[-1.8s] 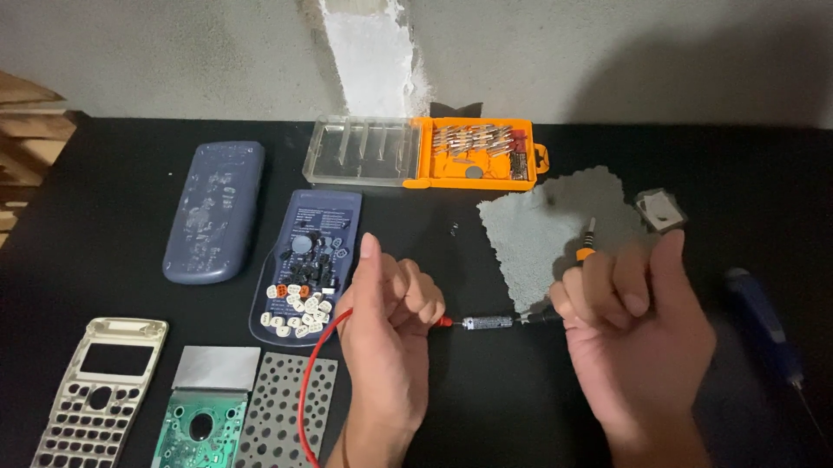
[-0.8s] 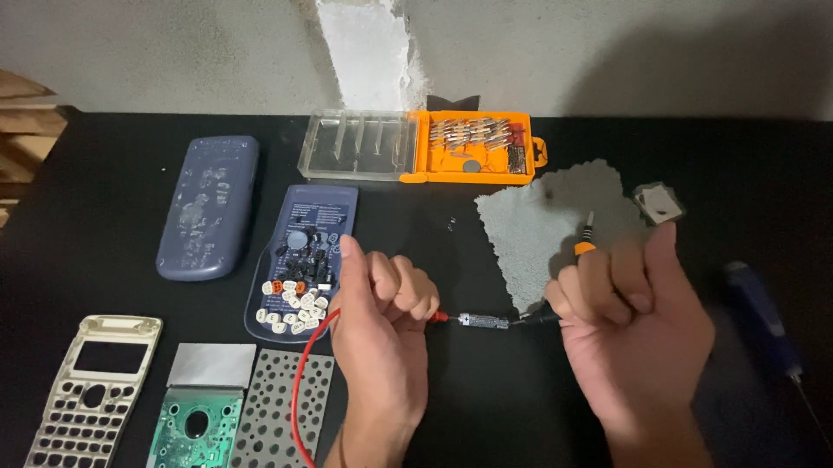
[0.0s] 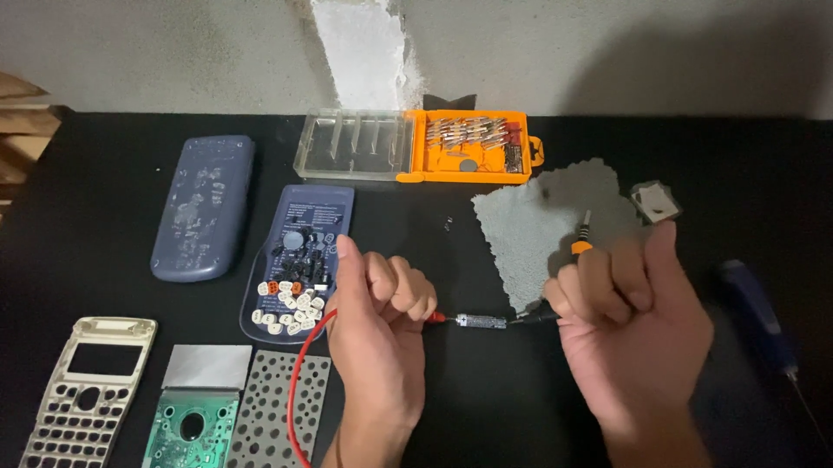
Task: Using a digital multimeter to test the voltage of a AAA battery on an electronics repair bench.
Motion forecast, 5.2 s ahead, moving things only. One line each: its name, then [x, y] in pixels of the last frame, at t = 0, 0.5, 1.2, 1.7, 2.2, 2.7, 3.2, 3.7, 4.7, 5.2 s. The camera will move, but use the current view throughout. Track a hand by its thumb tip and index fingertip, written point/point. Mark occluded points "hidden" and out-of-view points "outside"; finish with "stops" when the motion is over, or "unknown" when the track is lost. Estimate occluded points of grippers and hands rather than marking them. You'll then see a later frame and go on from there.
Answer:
left hand: [346, 247]/[377, 308] [345, 247]/[377, 310] [345, 244]/[378, 307] [347, 245]/[380, 308] [346, 245]/[378, 309] [346, 246]/[378, 306] [347, 246]/[378, 306] [347, 245]/[377, 307] [343, 246]/[381, 304] [347, 241]/[403, 288]

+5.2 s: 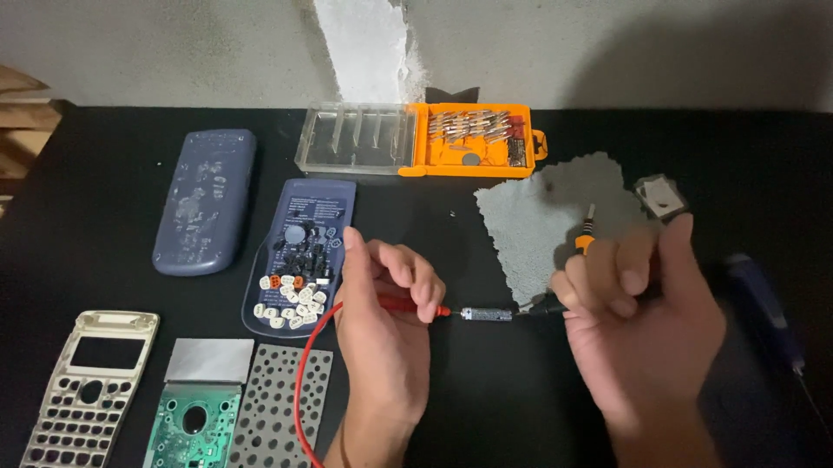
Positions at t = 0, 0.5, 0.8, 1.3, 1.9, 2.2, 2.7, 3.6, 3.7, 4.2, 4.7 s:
left hand: [349, 235]/[406, 282] [350, 236]/[410, 271] [349, 237]/[413, 260] [348, 239]/[415, 237] [344, 235]/[397, 204] stops
right hand: [681, 216]/[637, 291] [679, 217]/[621, 279] [676, 218]/[618, 267] [681, 214]/[635, 231] [681, 216]/[608, 185] stops

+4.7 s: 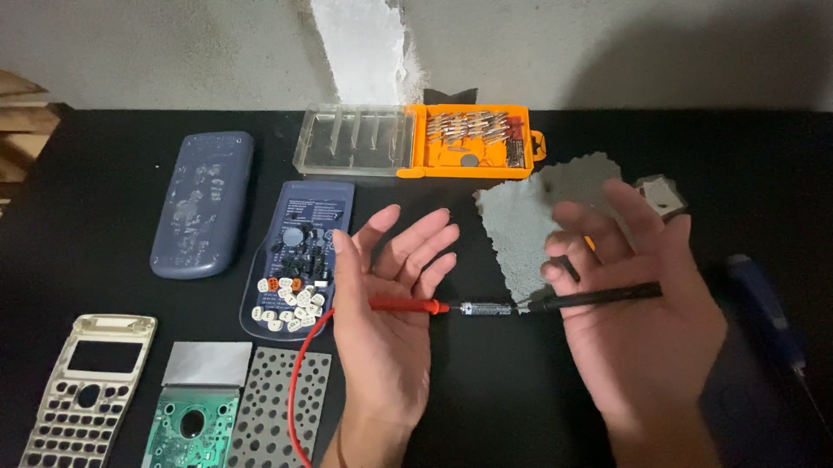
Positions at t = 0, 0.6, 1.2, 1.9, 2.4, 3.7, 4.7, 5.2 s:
left hand: [335, 240]/[398, 211] [334, 239]/[398, 210] [342, 237]/[397, 210] [331, 236]/[391, 210] [327, 236]/[387, 210] [347, 234]/[406, 205] stops

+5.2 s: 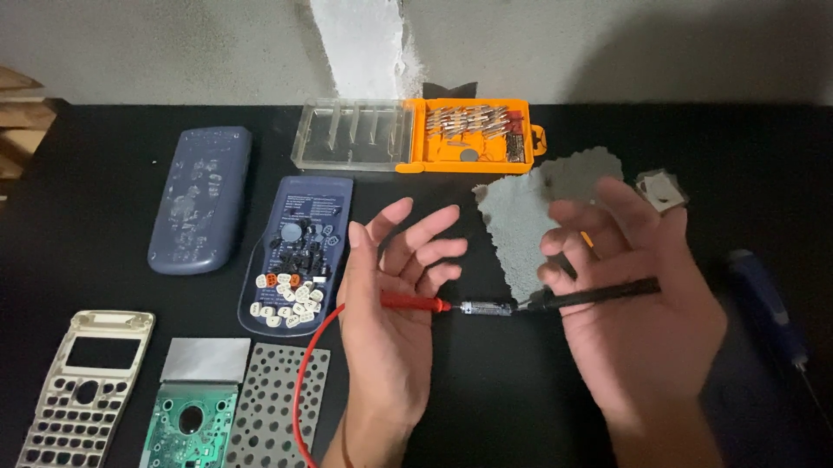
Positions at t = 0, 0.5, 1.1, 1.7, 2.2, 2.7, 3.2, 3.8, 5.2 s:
red multimeter probe: [406, 302] [407, 301] [407, 300] [408, 300] [408, 300] [410, 303] outside outside outside
black multimeter probe: [599, 294] [601, 292] [600, 290] [600, 290] [601, 289] [607, 294] outside hidden hidden
left hand: [355, 232]/[412, 205] [355, 233]/[414, 207] [355, 231]/[415, 206] [355, 232]/[414, 206] [358, 232]/[418, 207] [347, 235]/[410, 211] outside/[345, 445] outside outside
right hand: [676, 211]/[601, 190] [681, 211]/[606, 192] [679, 209]/[605, 190] [679, 210]/[604, 189] [681, 209]/[607, 189] [689, 215]/[614, 196] outside outside outside

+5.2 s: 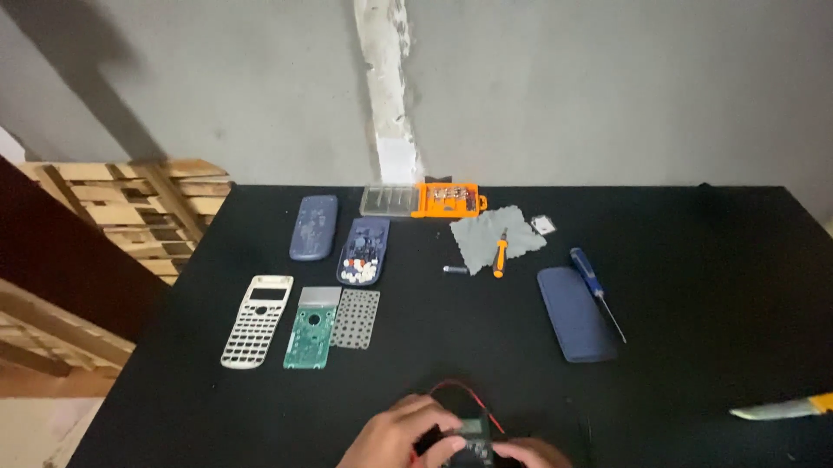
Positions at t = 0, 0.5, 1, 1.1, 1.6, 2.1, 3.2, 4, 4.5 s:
red multimeter probe: [414, 456] [394, 292] [408, 248] [409, 248] [411, 244] [416, 252] stops
black multimeter probe: hidden [568, 319] [502, 245] [507, 244] [506, 247] [495, 244] [490, 241] stops
left hand: [460, 435]/[459, 429] [344, 260]/[382, 273] [387, 226]/[387, 223] [403, 234]/[382, 223] [389, 225]/[396, 219] [389, 227]/[407, 244] stops
right hand: outside/[492, 445] [599, 279]/[547, 305] [542, 214]/[512, 241] [543, 215]/[513, 242] [534, 215]/[511, 242] [517, 212]/[497, 241] [513, 211]/[492, 239] stops

